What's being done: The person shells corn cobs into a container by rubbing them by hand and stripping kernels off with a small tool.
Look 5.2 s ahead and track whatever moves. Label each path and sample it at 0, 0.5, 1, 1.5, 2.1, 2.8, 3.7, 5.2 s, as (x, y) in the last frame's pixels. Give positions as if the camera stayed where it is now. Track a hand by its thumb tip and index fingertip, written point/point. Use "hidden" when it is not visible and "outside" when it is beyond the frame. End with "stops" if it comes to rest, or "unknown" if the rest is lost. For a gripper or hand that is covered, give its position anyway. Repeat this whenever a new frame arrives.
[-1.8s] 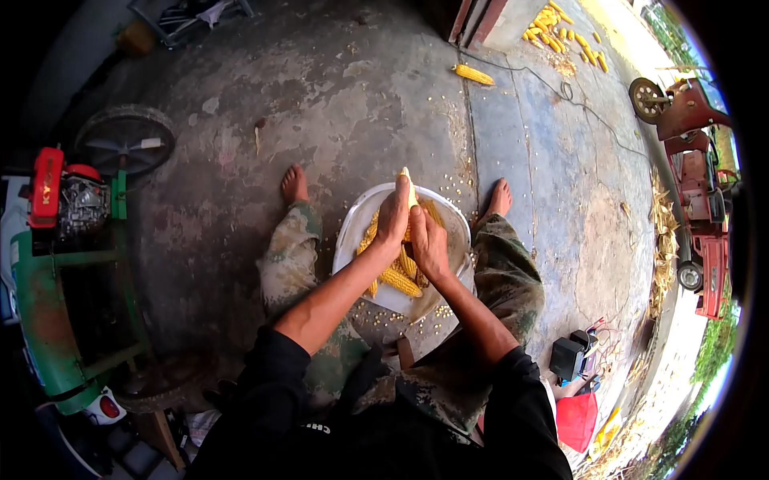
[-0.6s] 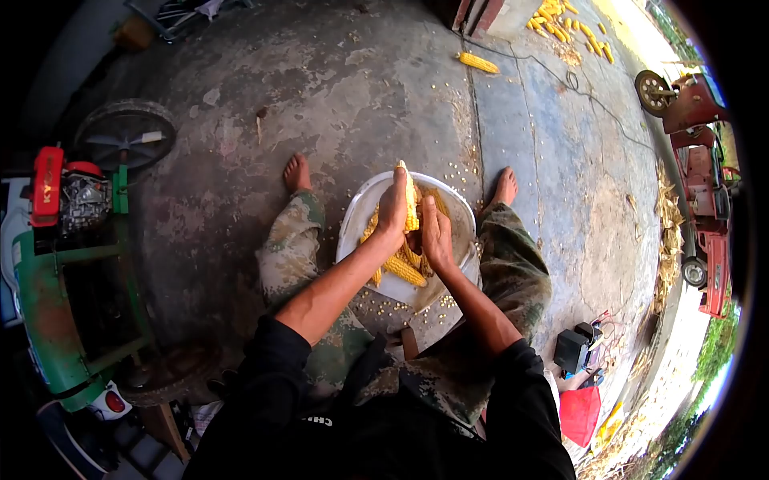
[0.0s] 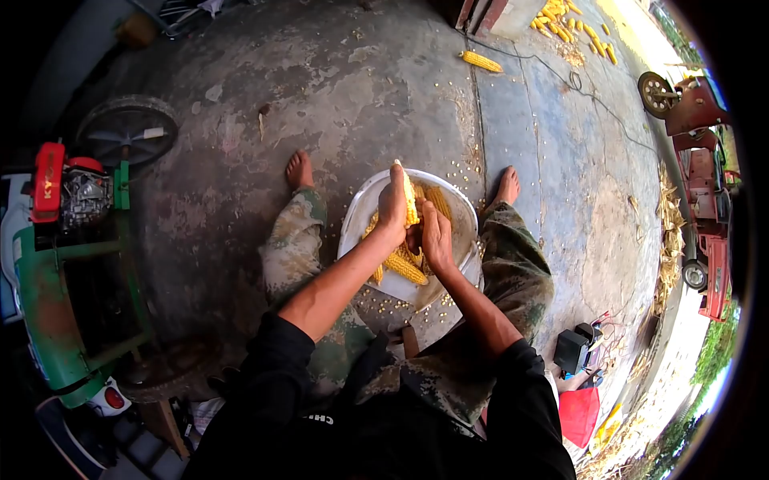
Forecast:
partly shelled yellow corn cob: (408, 198) (412, 201) (414, 199) (409, 206) (410, 201) (414, 202) (418, 211) (411, 205)
left hand: (395, 166)/(415, 186) (397, 169)/(413, 188) (404, 171)/(418, 191) (414, 178)/(411, 183) (412, 172)/(416, 184) (407, 170)/(417, 185) (409, 174)/(423, 182) (402, 170)/(418, 187)
right hand: (431, 202)/(411, 206) (424, 210)/(422, 210) (425, 202)/(416, 218) (430, 204)/(423, 201) (430, 198)/(411, 206) (426, 200)/(413, 225) (434, 199)/(422, 212) (433, 200)/(410, 210)

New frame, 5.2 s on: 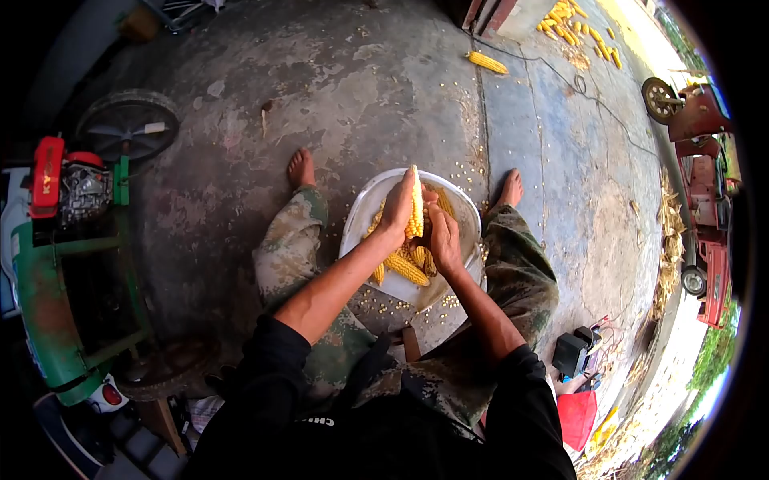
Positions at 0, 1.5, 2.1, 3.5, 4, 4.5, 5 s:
small dark corn stripping tool: (422, 239) (421, 245) (420, 236) hidden hidden hidden (441, 236)
left hand: (407, 171)/(423, 188) (413, 175)/(417, 192) (409, 170)/(417, 182) (436, 215)/(430, 182) (442, 207)/(436, 190) stops
right hand: (438, 202)/(415, 212) (431, 211)/(420, 224) (432, 202)/(418, 200) (440, 201)/(424, 209) (450, 192)/(432, 202) (451, 199)/(435, 199) (449, 196)/(431, 207)

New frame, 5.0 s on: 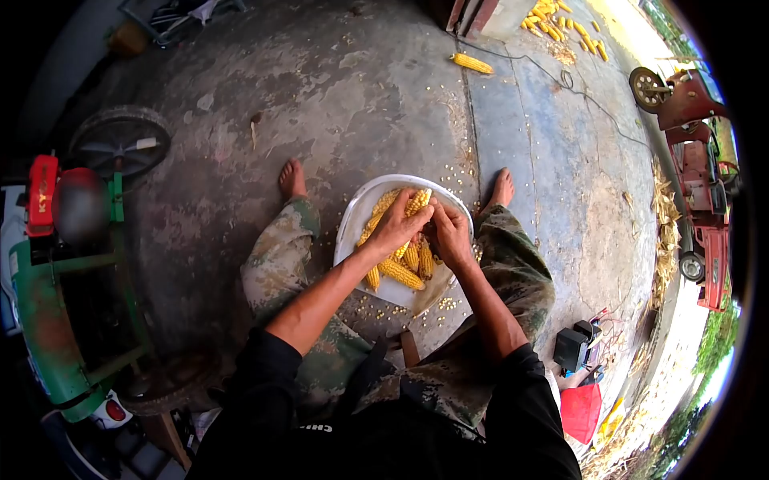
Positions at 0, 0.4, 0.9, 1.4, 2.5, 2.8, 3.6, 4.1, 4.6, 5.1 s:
partly shelled yellow corn cob: (415, 210) (416, 214) (415, 214) (412, 217) (409, 220) (411, 219) (401, 227) (402, 235) (407, 237) (400, 238)
small dark corn stripping tool: (431, 240) (435, 248) hidden hidden hidden hidden hidden hidden hidden (405, 266)
left hand: (431, 209)/(425, 198) (433, 213)/(428, 206) (429, 216)/(420, 204) (423, 213)/(423, 206) (423, 226)/(420, 211) (427, 222)/(427, 212) (423, 211)/(426, 217) (410, 187)/(418, 207) (417, 194)/(421, 214) (408, 189)/(413, 210)
right hand: (437, 200)/(421, 211) (440, 197)/(424, 202) (435, 203)/(420, 205) (431, 204)/(418, 201) (421, 210)/(413, 216) (430, 215)/(422, 200) (434, 205)/(427, 208) (417, 214)/(402, 229) (423, 217)/(412, 218) (410, 219)/(400, 231)

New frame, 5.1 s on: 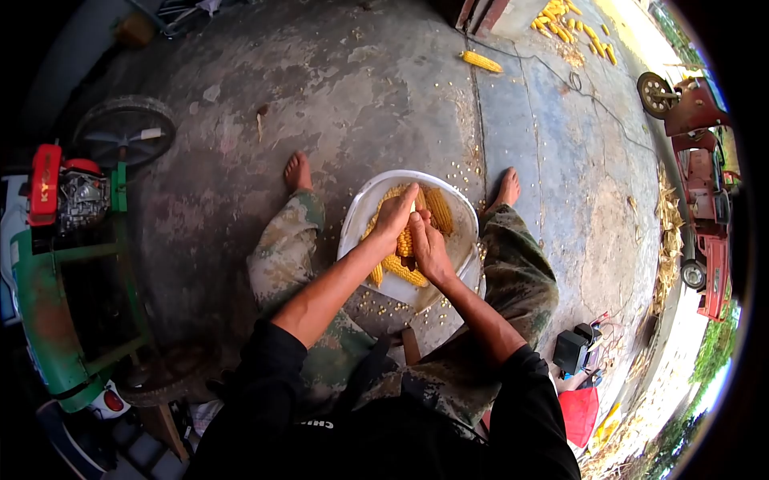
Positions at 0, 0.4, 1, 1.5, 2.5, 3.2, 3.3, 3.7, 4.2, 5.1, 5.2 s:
partly shelled yellow corn cob: (406, 234) (410, 228) (407, 225) (404, 215) (409, 226) stops
small dark corn stripping tool: (410, 263) (414, 258) (412, 258) hidden hidden hidden hidden hidden hidden (444, 249) (444, 249)
left hand: (415, 185)/(419, 206) (415, 181)/(419, 205) (406, 180)/(412, 205) (395, 179)/(407, 201) (406, 184)/(413, 196) (405, 185)/(414, 198) (408, 185)/(416, 197) (417, 181)/(420, 203) (408, 180)/(417, 200) (416, 190)/(415, 196) (416, 190)/(417, 197)
right hand: (417, 215)/(406, 228) (427, 214)/(411, 216) (426, 217)/(407, 224) (409, 223)/(405, 240) (423, 215)/(419, 225) (430, 207)/(417, 218) (425, 209)/(417, 221) (424, 210)/(415, 210) (427, 210)/(411, 222) (422, 217)/(414, 216) (427, 218)/(417, 217)

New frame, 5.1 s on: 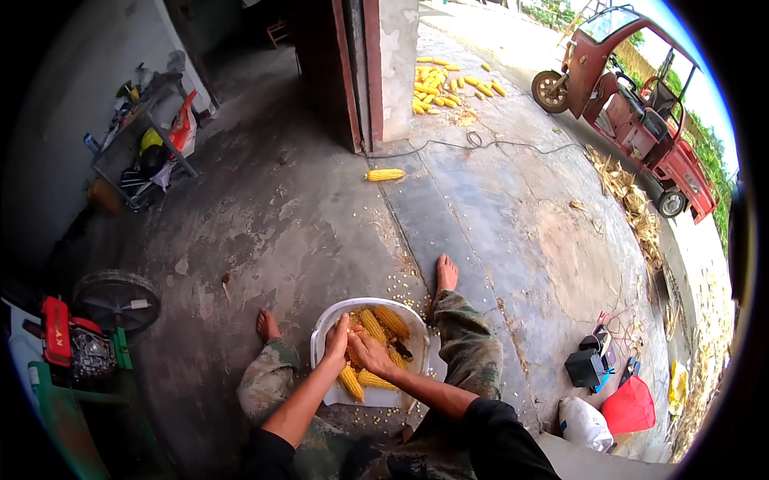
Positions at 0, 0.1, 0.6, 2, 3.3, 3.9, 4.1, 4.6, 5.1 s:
partly shelled yellow corn cob: (348, 346) (350, 345) (356, 345) (364, 351) (358, 379) (354, 377) (354, 369) (356, 357) (362, 369)
left hand: (345, 315)/(350, 319) (346, 315)/(353, 319) (351, 315)/(356, 324) (357, 338)/(365, 342) (366, 384)/(370, 371) (364, 377)/(363, 370) (360, 368)/(365, 368) (369, 359)/(369, 358) (363, 354)/(371, 360)
right hand: (351, 334)/(350, 335) (355, 334)/(353, 335) (362, 332)/(359, 335) (381, 338)/(376, 337) (368, 368)/(362, 367) (361, 360)/(357, 369) (365, 357)/(358, 369) (378, 344)/(365, 352) (373, 345)/(366, 360)

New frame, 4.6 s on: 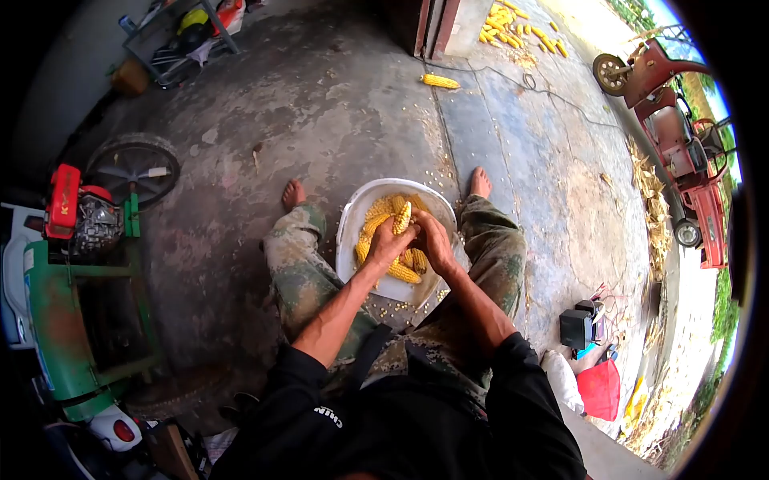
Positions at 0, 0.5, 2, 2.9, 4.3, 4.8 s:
partly shelled yellow corn cob: (401, 223) (405, 236) (407, 231) (409, 231) (414, 246) (409, 250)
right hand: (427, 214)/(411, 220) (424, 212)/(412, 227) (422, 217)/(412, 226) (422, 215)/(411, 226) (435, 212)/(427, 222) (424, 216)/(418, 227)

